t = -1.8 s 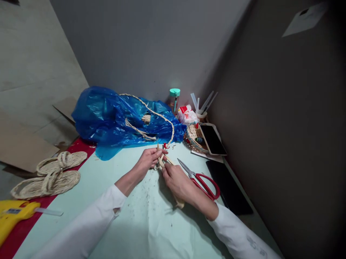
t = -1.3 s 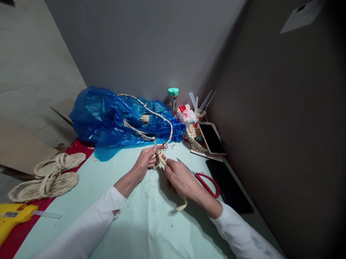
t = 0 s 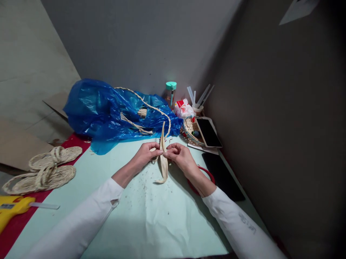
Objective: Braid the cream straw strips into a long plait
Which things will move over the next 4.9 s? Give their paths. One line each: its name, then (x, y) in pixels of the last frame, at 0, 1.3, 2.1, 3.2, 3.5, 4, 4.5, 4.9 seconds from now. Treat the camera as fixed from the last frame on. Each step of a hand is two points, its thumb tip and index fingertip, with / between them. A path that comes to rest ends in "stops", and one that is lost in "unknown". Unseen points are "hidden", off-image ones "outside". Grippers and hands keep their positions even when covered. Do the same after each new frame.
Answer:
wide cream straw strip: (163, 157) (164, 157) (163, 157) (162, 150) (161, 148) (161, 147) (167, 163) (165, 162)
narrow cream straw strip: hidden hidden hidden hidden hidden hidden (182, 164) (258, 136)
right hand: (164, 154)/(169, 150) (165, 155)/(168, 158) (164, 155)/(166, 157) (165, 157)/(165, 155) (164, 158)/(163, 154) (165, 157)/(162, 153) (190, 144)/(193, 149) (252, 146)/(251, 143)

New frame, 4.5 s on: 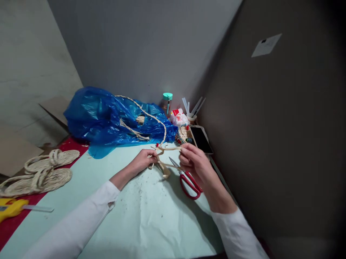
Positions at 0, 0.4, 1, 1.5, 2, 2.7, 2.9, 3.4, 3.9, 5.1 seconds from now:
wide cream straw strip: (163, 167) (160, 166) (160, 169) (169, 159) (154, 178) (137, 179) (130, 183) (132, 186) (130, 195) (164, 187)
narrow cream straw strip: (176, 166) (241, 143) (217, 175) stops
left hand: (160, 161)/(158, 161) (159, 160)/(159, 160) (159, 162)/(161, 161) (159, 156)/(160, 154) (157, 152)/(156, 156) (157, 153)/(158, 147) (154, 153)/(155, 155) (154, 152)/(153, 158) (153, 156)/(153, 160) (159, 150)/(158, 154)
right hand: (183, 148)/(185, 153) (234, 151)/(235, 149) (155, 155)/(154, 152) (169, 143)/(169, 147) (160, 155)/(159, 155) (157, 150)/(156, 158) (157, 151)/(156, 157) (156, 152)/(157, 160) (155, 152)/(158, 161) (159, 153)/(160, 157)

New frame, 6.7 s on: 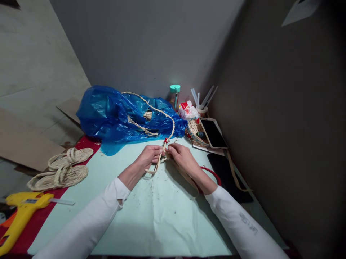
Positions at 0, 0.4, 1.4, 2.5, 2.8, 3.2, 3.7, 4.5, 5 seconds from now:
wide cream straw strip: (187, 178) (184, 182) (181, 181) (155, 181) (157, 182) (159, 183) (159, 184) (157, 182) (158, 179)
narrow cream straw strip: (233, 172) (233, 172) (233, 172) (233, 172) (233, 172) (233, 172) (225, 152) (189, 158) (177, 171)
right hand: (168, 148)/(166, 154) (163, 151)/(165, 159) (166, 152)/(165, 155) (169, 151)/(170, 155) (168, 155)/(170, 158) (173, 161)/(171, 161) (223, 153)/(225, 155) (191, 159)/(185, 158) (174, 166)/(170, 165)

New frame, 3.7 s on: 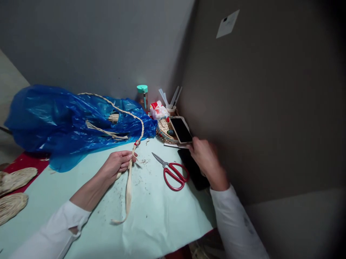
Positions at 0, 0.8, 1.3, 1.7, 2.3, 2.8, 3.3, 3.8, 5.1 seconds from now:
long cream straw plait: (131, 114) (124, 114) (127, 114) (130, 115) (129, 115) (126, 115) (126, 114) (127, 115) (129, 116)
wide cream straw strip: (129, 191) (125, 189) (126, 187) (130, 188) (132, 189) (135, 187) (136, 187) (120, 188) (132, 190)
narrow cream straw strip: (190, 146) (151, 159) (146, 173) (148, 181) (146, 186) (157, 181) (157, 182) (158, 183) (148, 189)
left hand: (135, 156)/(136, 157) (132, 156)/(130, 156) (133, 157)/(134, 155) (134, 154)/(137, 153) (134, 154)/(135, 154) (133, 155)/(136, 152) (133, 154)/(136, 153) (136, 156)/(138, 154) (135, 161)/(136, 166)
right hand: (188, 147)/(191, 149) (154, 159)/(150, 159) (142, 169)/(139, 169) (142, 172)/(140, 173) (142, 167)/(142, 163) (136, 160)/(134, 157) (133, 157)/(135, 160) (138, 156)/(139, 166) (139, 158)/(142, 165)

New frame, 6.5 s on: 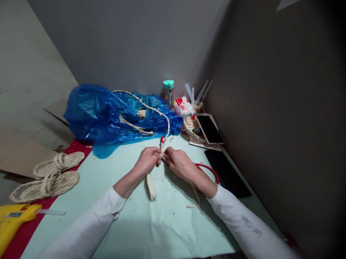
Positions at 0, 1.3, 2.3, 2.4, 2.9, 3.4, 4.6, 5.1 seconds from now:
wide cream straw strip: (150, 183) (143, 187) (139, 188) (140, 188) (139, 195) (139, 196) (136, 187) (140, 192)
narrow cream straw strip: (195, 192) (156, 194) (169, 192) (168, 192) (162, 192) (162, 192) (180, 181) (182, 186)
left hand: (165, 156)/(162, 158) (163, 157)/(162, 163) (165, 155)/(161, 162) (165, 155)/(160, 163) (163, 159)/(160, 168) (161, 157)/(160, 167) (169, 155)/(167, 158) (166, 157)/(165, 161)
right hand: (168, 157)/(166, 156) (163, 155)/(169, 163) (167, 157)/(172, 165) (166, 157)/(172, 165) (166, 158)/(165, 167) (165, 155)/(164, 164) (166, 156)/(168, 165) (172, 159)/(172, 169)

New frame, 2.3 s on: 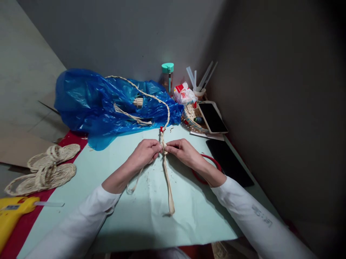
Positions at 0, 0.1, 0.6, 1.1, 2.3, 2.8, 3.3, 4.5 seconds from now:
wide cream straw strip: (137, 180) (138, 180) (138, 187) (137, 188) (134, 179) (139, 183) (137, 180) (142, 180)
narrow cream straw strip: (168, 183) (167, 184) (161, 183) (161, 183) (180, 173) (182, 177) (179, 172) (185, 182)
left hand: (164, 146)/(160, 154) (164, 146)/(159, 155) (163, 151)/(159, 159) (160, 148)/(158, 159) (168, 146)/(167, 149) (166, 148)/(164, 152) stops
right hand: (166, 148)/(172, 156) (165, 148)/(171, 156) (165, 149)/(164, 158) (164, 146)/(163, 155) (165, 147)/(168, 156) (172, 150)/(172, 160) (171, 150)/(178, 159) (162, 157)/(158, 157)

